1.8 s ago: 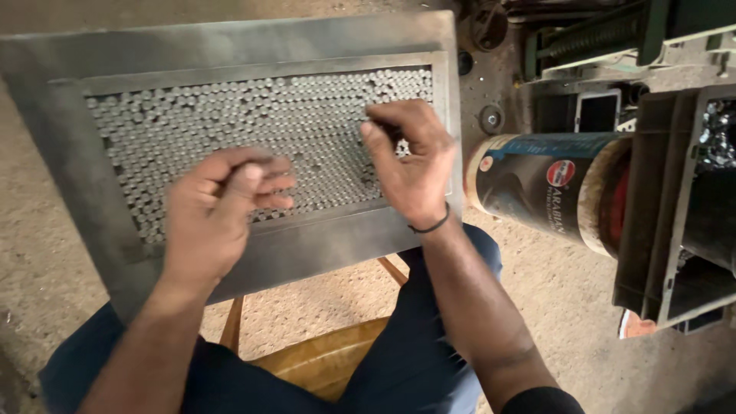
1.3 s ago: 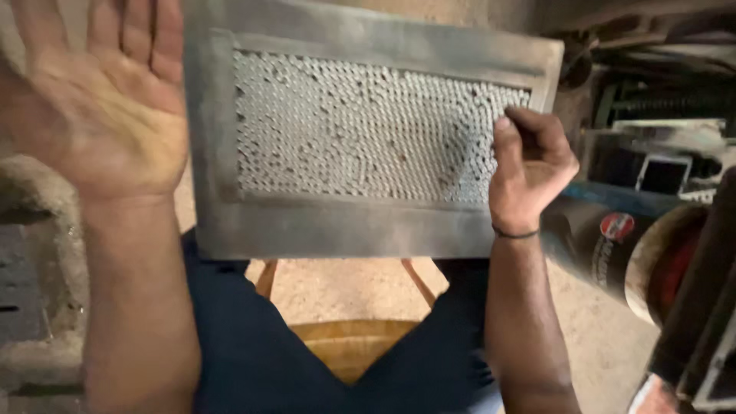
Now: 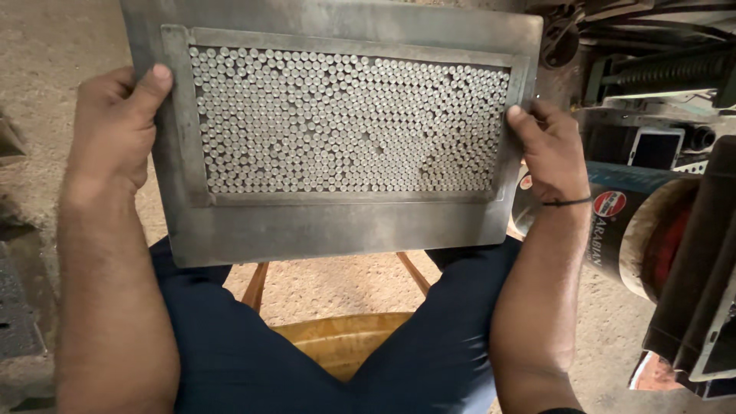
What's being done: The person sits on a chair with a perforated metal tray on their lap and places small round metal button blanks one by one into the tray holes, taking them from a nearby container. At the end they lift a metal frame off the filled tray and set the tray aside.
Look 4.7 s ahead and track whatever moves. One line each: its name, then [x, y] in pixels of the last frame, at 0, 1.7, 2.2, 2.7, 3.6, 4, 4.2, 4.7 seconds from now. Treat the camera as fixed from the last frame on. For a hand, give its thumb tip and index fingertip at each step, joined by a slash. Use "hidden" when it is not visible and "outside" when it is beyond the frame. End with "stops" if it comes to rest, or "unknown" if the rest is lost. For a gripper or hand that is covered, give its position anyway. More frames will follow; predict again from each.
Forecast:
metal tray with frame and button blanks: [351, 127] [358, 127] [359, 134] [356, 135] [363, 133] [371, 129] [371, 134] [373, 125]
right hand: [515, 110]/[511, 104] [522, 104]/[522, 98] [525, 106]/[523, 102] [532, 104]/[517, 107] [553, 103]/[545, 128] [551, 101]/[526, 98] [543, 98]/[511, 95] [548, 101]/[519, 94]

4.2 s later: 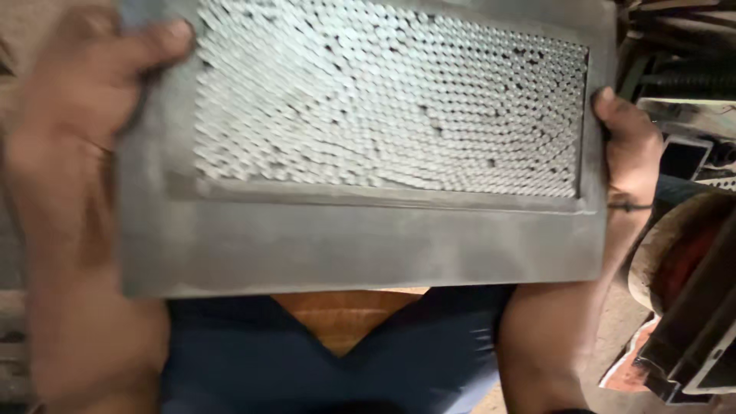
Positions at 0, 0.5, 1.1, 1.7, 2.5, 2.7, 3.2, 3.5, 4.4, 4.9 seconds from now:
metal tray with frame and button blanks: [397, 112] [400, 101] [416, 98] [401, 107] [424, 119] [435, 123] [446, 138] [635, 207] outside outside
left hand: [182, 37]/outside [180, 28]/[190, 26] [199, 29]/[209, 20] [203, 37]/[215, 38] [230, 55]/[240, 54] [238, 65]/[246, 63] [306, 89]/[307, 87] [491, 158]/[471, 143] outside/[696, 228] outside
right hand: [608, 93]/[565, 84] [611, 97]/[574, 85] [619, 95]/[581, 83] [618, 102]/[577, 97] [627, 117]/[587, 103] [630, 114]/[593, 103] [673, 140]/[630, 130] outside outside outside

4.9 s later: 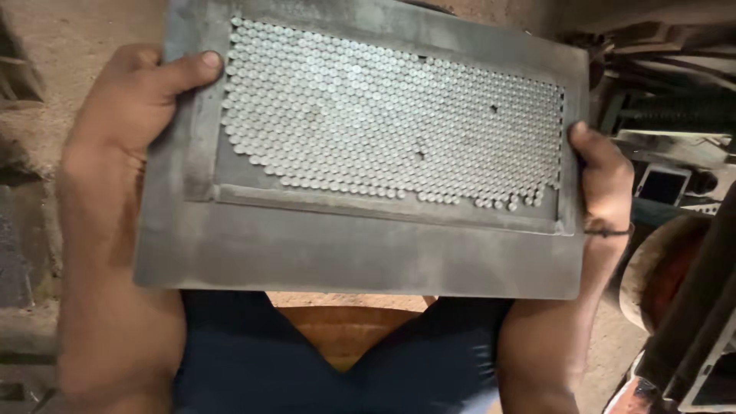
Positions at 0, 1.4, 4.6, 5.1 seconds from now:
metal tray with frame and button blanks: [397, 127] outside hidden hidden
left hand: [206, 63]/[215, 66] outside unknown
right hand: [583, 113]/[546, 107] outside unknown

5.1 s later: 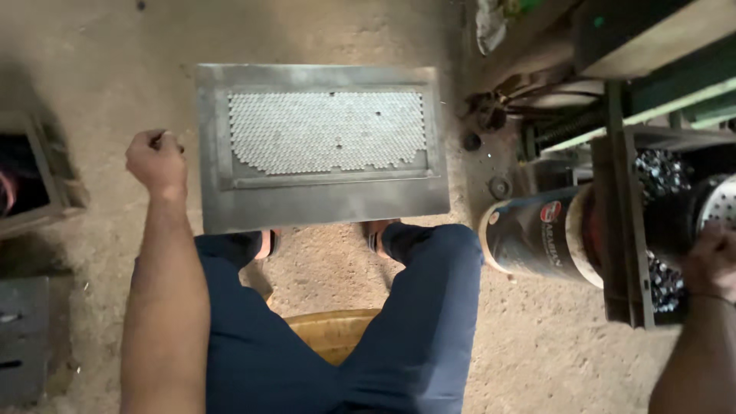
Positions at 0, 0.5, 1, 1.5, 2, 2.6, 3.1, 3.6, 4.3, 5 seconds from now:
handful of small metal button blanks: hidden hidden [336, 184] [317, 163] [326, 159] [312, 154] [314, 155] [313, 155] [300, 139] [297, 144]
left hand: [165, 128]/[165, 127] [212, 126]/[216, 132] [332, 168]/[347, 170] [316, 147]/[326, 151] [332, 154]/[342, 156] [327, 150]/[330, 153] [328, 153]/[331, 156] [328, 150]/[333, 153] [301, 123]/[312, 128] [306, 132]/[318, 142]

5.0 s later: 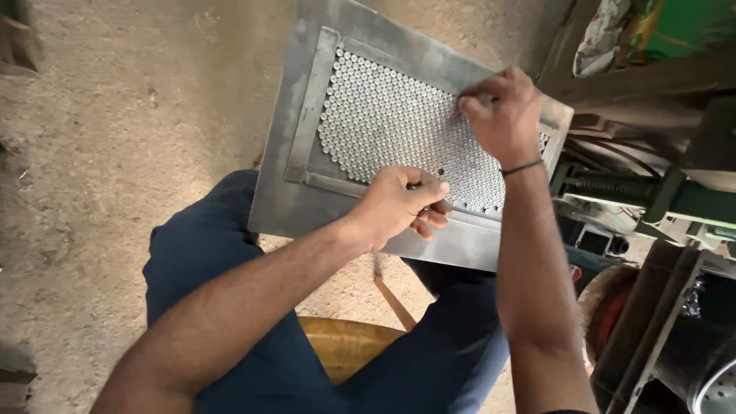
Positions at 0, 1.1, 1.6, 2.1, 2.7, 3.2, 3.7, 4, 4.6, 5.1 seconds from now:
handful of small metal button blanks: [416, 190] [428, 198] [423, 181] [405, 155] [409, 163] [422, 193] [438, 204] [374, 126] [276, 77] [311, 90]
left hand: [442, 186]/[444, 196] [430, 182]/[448, 190] [426, 161]/[437, 163] [405, 135]/[423, 129] [411, 143]/[427, 143] [430, 166]/[445, 182] [442, 188]/[460, 187] [375, 105]/[391, 97] [264, 43]/[280, 44] [311, 65]/[325, 63]
right hand: [469, 101]/[469, 93] [451, 189]/[453, 176] [468, 176]/[471, 166] [450, 175]/[454, 166] [456, 169]/[460, 162] [441, 188]/[443, 174] [487, 188]/[487, 183] [451, 209]/[452, 202] [323, 184]/[323, 181] [345, 148]/[351, 146]

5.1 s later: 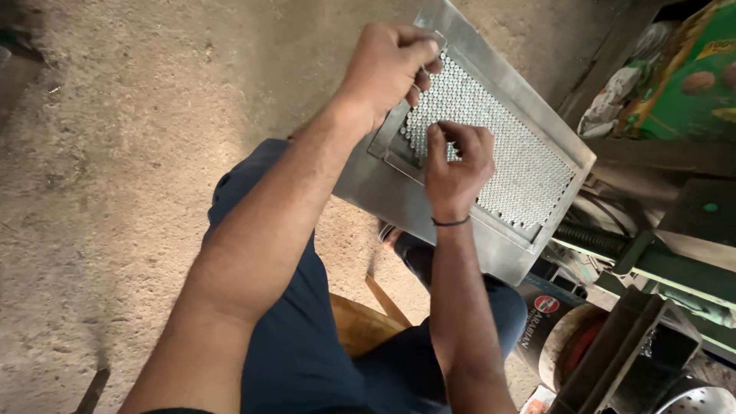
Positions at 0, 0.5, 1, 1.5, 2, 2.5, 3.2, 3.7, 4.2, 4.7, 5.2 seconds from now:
handful of small metal button blanks: [421, 69] [437, 115] [433, 111] [429, 107] [425, 103] hidden hidden hidden [442, 183] [429, 168] [428, 165]
left hand: [432, 47]/[440, 50] [451, 99]/[457, 112] [421, 45]/[429, 43] [421, 32]/[427, 42] [444, 72]/[447, 86] [436, 54]/[436, 59] [447, 89]/[445, 85] [501, 137]/[508, 149] [401, 108]/[398, 107] [385, 127]/[384, 116] [378, 134]/[383, 125]
right hand: [435, 127]/[442, 126] [453, 111]/[459, 101] [407, 152]/[407, 149] [416, 131]/[423, 127] [443, 110]/[450, 98] [394, 156]/[398, 148] [434, 127]/[444, 118] [468, 150]/[457, 136] [424, 180]/[420, 173] [409, 167]/[408, 158] [407, 163]/[414, 149]

